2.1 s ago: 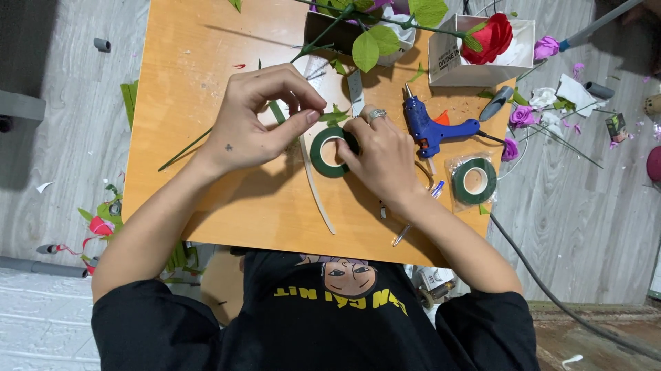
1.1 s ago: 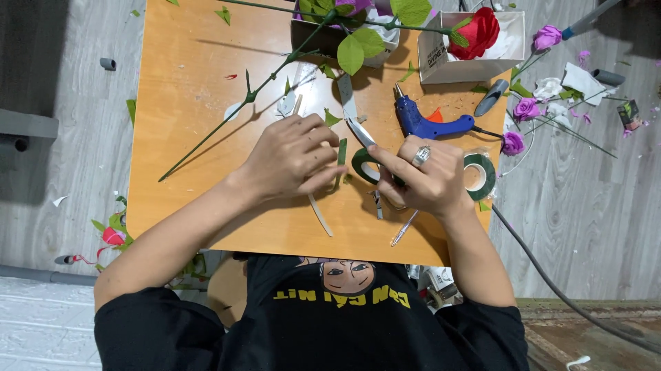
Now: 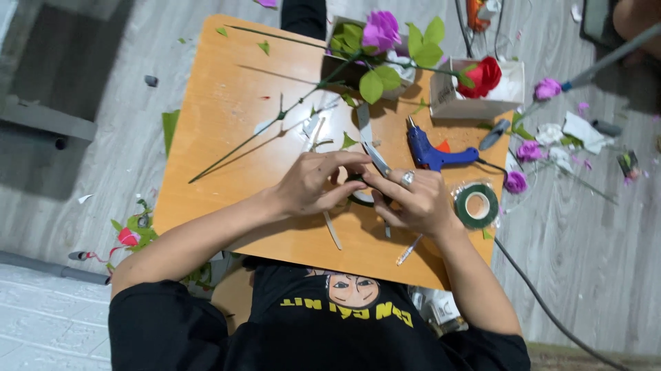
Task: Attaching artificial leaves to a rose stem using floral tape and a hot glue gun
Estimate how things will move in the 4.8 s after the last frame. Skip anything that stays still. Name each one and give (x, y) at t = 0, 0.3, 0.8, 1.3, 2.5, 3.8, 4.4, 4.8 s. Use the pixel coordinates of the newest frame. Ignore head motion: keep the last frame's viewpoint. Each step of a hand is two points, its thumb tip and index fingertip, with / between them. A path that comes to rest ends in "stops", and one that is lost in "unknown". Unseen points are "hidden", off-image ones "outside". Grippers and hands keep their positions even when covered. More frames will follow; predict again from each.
green floral tape roll: (362, 190) (359, 175) (235, 60) (243, 82) stops
strip of green floral tape: (339, 198) (330, 210) (330, 210) (330, 210) (344, 152) (354, 200) (351, 201) (349, 219)
left hand: (364, 182)/(370, 157) (351, 165)/(357, 141) (208, 36)/(213, 33) (213, 70)/(216, 74) (342, 189)/(332, 182) (332, 192)/(329, 186) (241, 154)/(243, 157) (363, 233)/(385, 178)
right hand: (377, 190)/(367, 178) (395, 210)/(419, 148) (411, 194)/(413, 153) (401, 189)/(391, 161) (379, 163)/(378, 164) (406, 210)/(409, 199) (418, 196)/(425, 195) (375, 213)/(375, 209)

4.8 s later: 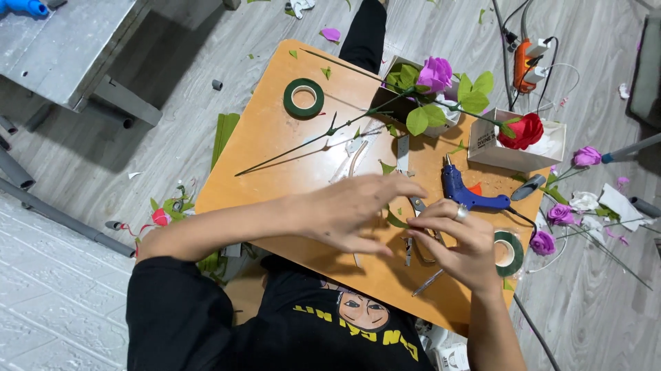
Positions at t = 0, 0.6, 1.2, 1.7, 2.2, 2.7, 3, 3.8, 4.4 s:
strip of green floral tape: (396, 218) (396, 216) (376, 196) (387, 211) (398, 225) (398, 220) (399, 220) (404, 220) (426, 201)
purple rose with long green stem: (369, 112) (369, 112) (369, 112) (369, 112) (369, 112) (369, 112) (370, 113) (414, 113) (447, 159)
left hand: (393, 246)/(424, 198) (375, 216)/(376, 207) (310, 173)/(315, 168) (399, 240)/(408, 240) (389, 244)/(394, 228) (298, 103)/(314, 94) (330, 142)/(331, 121) (373, 150)/(379, 142) (416, 200)/(418, 183)
right hand: (406, 230)/(409, 225) (426, 222)/(432, 221) (441, 226)/(450, 217) (386, 249)/(398, 212) (402, 239)/(406, 225) (417, 213)/(420, 208) (413, 213)/(417, 202) (414, 208)/(416, 203) (433, 200)/(433, 201)

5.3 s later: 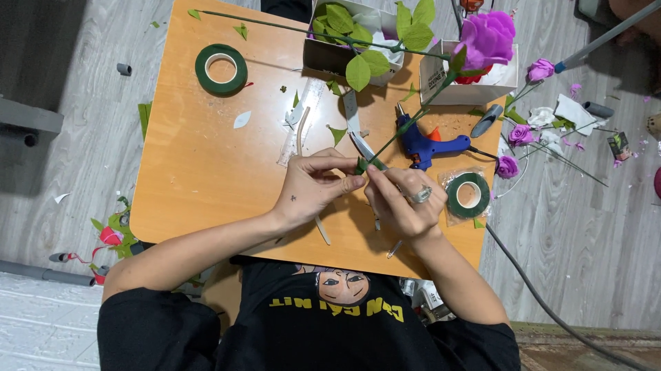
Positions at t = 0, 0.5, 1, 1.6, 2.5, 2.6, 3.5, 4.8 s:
strip of green floral tape: (376, 165) (370, 163) (371, 165) (371, 165) (369, 165) (368, 165) (374, 176) (360, 184)
purple rose with long green stem: (400, 132) (410, 144) (412, 139) (410, 146) (408, 149) (407, 148) (412, 152) (400, 140)
left hand: (367, 180)/(362, 158) (370, 182)/(357, 134) (362, 179)/(361, 150) (362, 180)/(364, 153) stops
right hand: (374, 166)/(369, 173) (375, 167)/(367, 167) (375, 169)/(365, 172) (373, 174)/(368, 174) (368, 175)/(361, 172) (367, 175)/(358, 171) (388, 169)/(381, 172) (371, 179)/(362, 181)

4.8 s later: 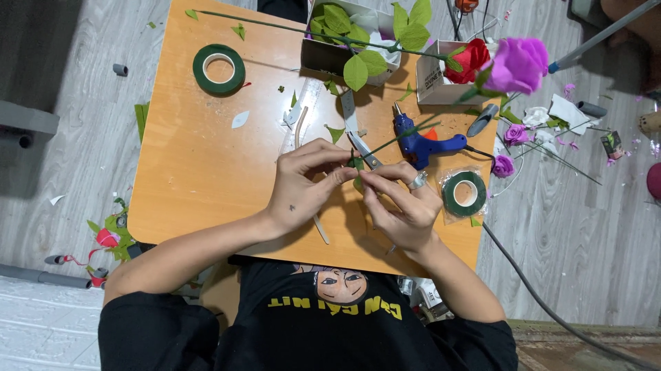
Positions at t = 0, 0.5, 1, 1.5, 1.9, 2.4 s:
strip of green floral tape: (358, 181) (356, 167) (356, 185) (365, 190) (356, 184) (348, 182)
purple rose with long green stem: (398, 138) (397, 130) (409, 137) (423, 162) (420, 159) (413, 138)
left hand: (360, 168)/(359, 154) (354, 172)/(352, 154) (354, 173)/(354, 157) (363, 187)/(365, 171) (362, 177)/(367, 162) (355, 168)/(345, 159)
right hand: (370, 177)/(361, 178) (360, 179)/(353, 181) (369, 186)/(371, 191) (369, 175)/(373, 168) (369, 170)/(373, 163) (357, 176)/(370, 158)

